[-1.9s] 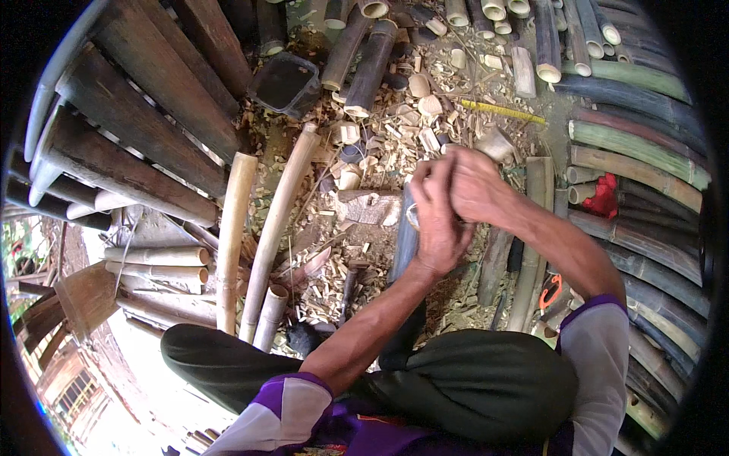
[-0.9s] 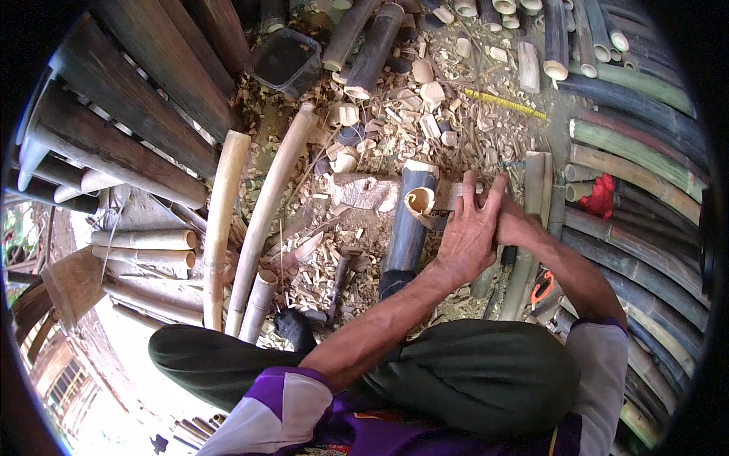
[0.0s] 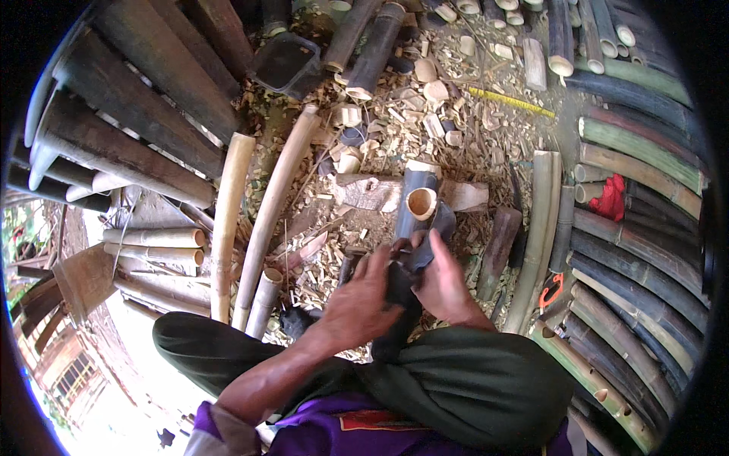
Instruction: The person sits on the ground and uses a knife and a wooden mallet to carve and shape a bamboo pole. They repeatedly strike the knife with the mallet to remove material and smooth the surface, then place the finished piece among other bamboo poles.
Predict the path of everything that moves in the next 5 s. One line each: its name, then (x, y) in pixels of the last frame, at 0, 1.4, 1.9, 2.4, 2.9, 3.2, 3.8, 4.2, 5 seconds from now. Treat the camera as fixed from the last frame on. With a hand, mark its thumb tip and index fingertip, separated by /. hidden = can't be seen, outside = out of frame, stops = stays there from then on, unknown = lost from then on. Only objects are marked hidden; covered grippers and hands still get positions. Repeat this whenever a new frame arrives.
curved knife with black-wrapped wooden handle: (415, 260) (410, 270) (370, 236) (374, 245) (418, 221) (370, 251) (363, 236) (415, 215) (524, 166)
left hand: (400, 310)/(384, 246) (402, 305)/(389, 281) (353, 272)/(330, 254) (361, 276)/(342, 260) (374, 219)/(375, 212) (345, 273)/(331, 260) (345, 267)/(334, 246) (380, 227)/(380, 223) (475, 192)/(493, 147)
right hand: (436, 233)/(411, 239) (418, 229)/(410, 239) (393, 210)/(383, 218) (387, 218)/(377, 222) (418, 202)/(402, 198) (396, 228)/(386, 235) (386, 213)/(375, 221) (413, 202)/(388, 196) (463, 187)/(458, 167)

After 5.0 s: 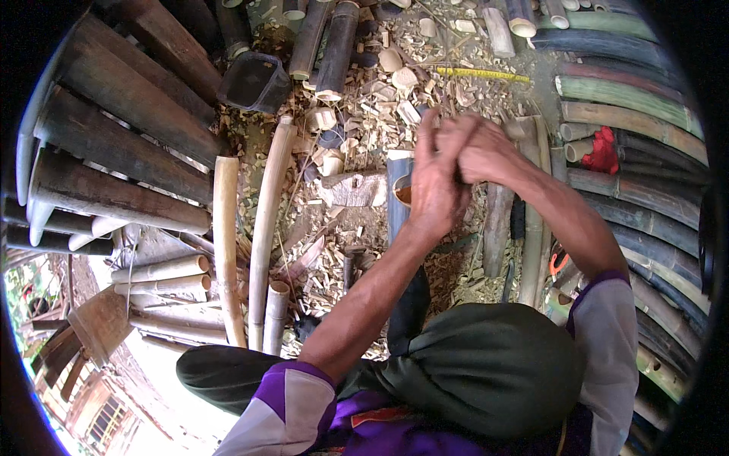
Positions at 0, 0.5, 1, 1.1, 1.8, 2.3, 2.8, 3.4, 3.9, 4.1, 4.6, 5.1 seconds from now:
curved knife with black-wrapped wooden handle: (506, 135) (435, 197) (451, 254) (417, 256) (452, 245) (461, 238) (461, 227) (463, 235) (468, 256) (434, 260) (386, 239) (417, 259)
pale peeled bamboo pole: (224, 249) (224, 249) (224, 249) (224, 249) (220, 243) (322, 156) (565, 171) (584, 203) (245, 237) (240, 207) stops
left hand: (461, 169)/(470, 120) (488, 206)/(497, 141) (446, 261)/(488, 217) (437, 255)/(472, 209) (229, 270)/(211, 267) (345, 230)/(354, 130) (557, 256)/(610, 179) (560, 248)/(604, 178) (257, 250)/(233, 233) (334, 282)/(307, 238) (352, 270)/(347, 254) (420, 301)/(391, 285)
right hand: (450, 167)/(442, 148) (483, 211)/(459, 174) (431, 201)/(425, 194) (410, 190)/(399, 190) (450, 247)/(460, 235) (451, 237)/(458, 232) (451, 235)/(461, 233) (456, 236)/(467, 232) (470, 235)/(468, 239) (449, 231)/(440, 236) (404, 217)/(386, 224) (419, 218)/(412, 238)

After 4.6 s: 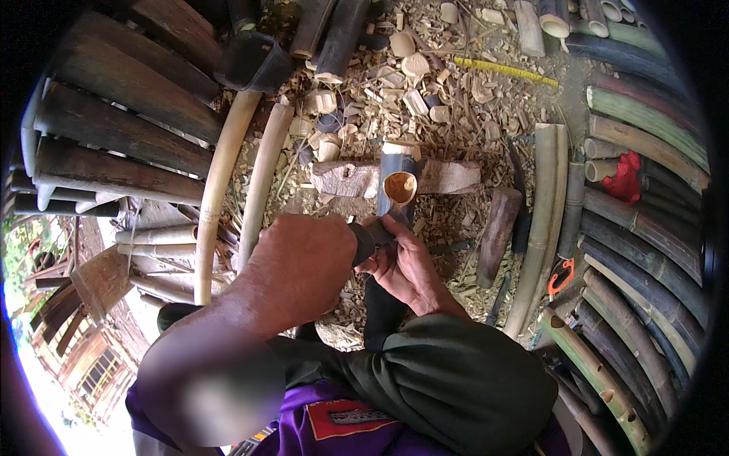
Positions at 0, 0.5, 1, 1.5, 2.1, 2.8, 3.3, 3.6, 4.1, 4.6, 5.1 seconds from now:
curved knife with black-wrapped wooden handle: (364, 239) (401, 261) (355, 241) (402, 184) (378, 249) (337, 209) (344, 194) (383, 200) (428, 187) (500, 125) (425, 208)
left hand: (322, 268)/(319, 251) (396, 304)/(371, 283) (350, 272)/(330, 254) (390, 221)/(383, 217) (363, 282)/(344, 269) (308, 224)/(305, 208) (301, 204)/(300, 192) (343, 228)/(340, 220) (474, 223)/(514, 186) (464, 182)/(435, 107) (463, 254)/(496, 181)
right hand: (391, 216)/(369, 222) (408, 218)/(399, 238) (374, 203)/(367, 215) (413, 189)/(390, 183) (389, 212)/(383, 223) (365, 193)/(354, 197) (372, 176)/(357, 180) (390, 192)/(374, 191) (464, 198)/(472, 175) (444, 159)/(429, 137) (453, 238)/(448, 201)

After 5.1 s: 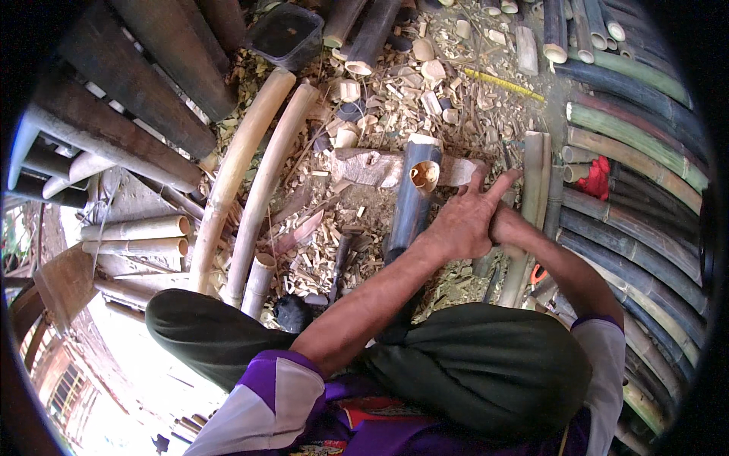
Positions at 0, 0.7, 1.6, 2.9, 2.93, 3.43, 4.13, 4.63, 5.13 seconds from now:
curved knife with black-wrapped wooden handle: (440, 198) (466, 254) (454, 245) (499, 162) (500, 164) (457, 250) (440, 269) stops
metal chisel with wooden handle: (341, 262) (341, 262) (341, 262) (341, 262) (341, 262) (341, 262) (386, 187) (407, 170) (409, 182)
thick wooden mallet club: (484, 262) (484, 262) (484, 262) (484, 262) (484, 262) (484, 262) (511, 246) (585, 234) (381, 185)
left hand: (480, 239)/(511, 174) (399, 166)/(375, 146) (422, 187)/(390, 181) (438, 163)/(389, 144) (438, 164)/(389, 144) (305, 217)/(295, 212) (356, 125)/(353, 112) (395, 115)/(391, 124) (420, 135)/(414, 120)
right hand: (462, 228)/(455, 195) (473, 222)/(450, 228) (455, 212)/(439, 219) (479, 175)/(470, 157) (480, 176)/(469, 158) (445, 261)/(459, 241) (487, 253)/(491, 245) (573, 236)/(581, 195) (484, 223)/(488, 144)

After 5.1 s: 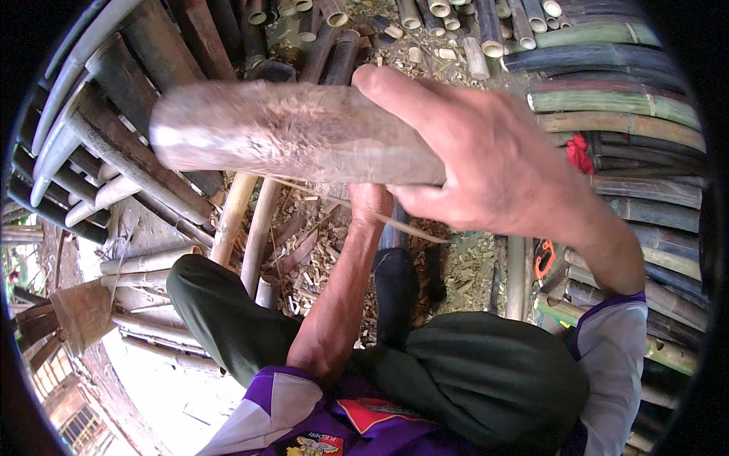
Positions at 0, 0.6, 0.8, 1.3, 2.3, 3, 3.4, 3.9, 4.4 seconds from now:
metal chisel with wooden handle: (365, 167) (368, 176) (371, 180) (400, 185) (440, 192) (439, 146) (430, 160) (334, 243) (345, 265)
thick wooden mallet club: (308, 133) (402, 102) (398, 124) (341, 170) (623, 239) (587, 212) (578, 171) (493, 228) (485, 229)
left hand: (381, 142)/(380, 135) (386, 163)/(396, 164) (390, 169)/(401, 171) (387, 163)/(388, 158) (469, 204)/(462, 192) (481, 158)/(468, 161) (470, 170)/(468, 168) (326, 220)/(321, 220) (238, 241)/(218, 224)
right hand: (417, 173)/(388, 106) (463, 174)/(468, 91) (460, 185)/(462, 102) (433, 195)/(416, 138) (524, 253)/(541, 235) (508, 238)/(516, 217) (507, 204)/(526, 176) (463, 258)/(489, 238) (477, 250)/(490, 233)

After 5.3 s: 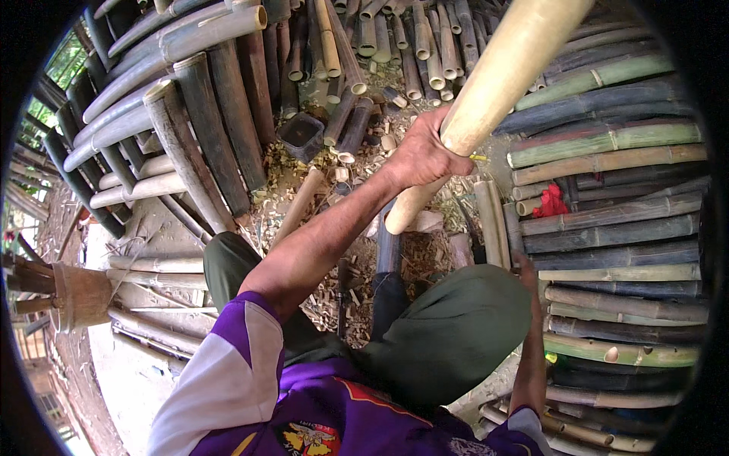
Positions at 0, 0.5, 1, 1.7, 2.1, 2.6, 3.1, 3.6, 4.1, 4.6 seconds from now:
curved knife with black-wrapped wooden handle: hidden hidden hidden hidden (426, 309) (432, 259) (416, 235) (447, 164) (413, 240) (407, 236)
pale peeled bamboo pole: (461, 137) (481, 187) (484, 188) (503, 210) (355, 145) (268, 240) (247, 224) stops
left hand: (477, 171)/(480, 124) (482, 223)/(501, 184) (482, 232)/(503, 190) (507, 225)/(506, 197) (374, 147)/(364, 139) (277, 252)/(255, 233) (442, 253)/(462, 227) (426, 206)/(417, 162) (449, 248)/(451, 198) (447, 244)/(442, 200)

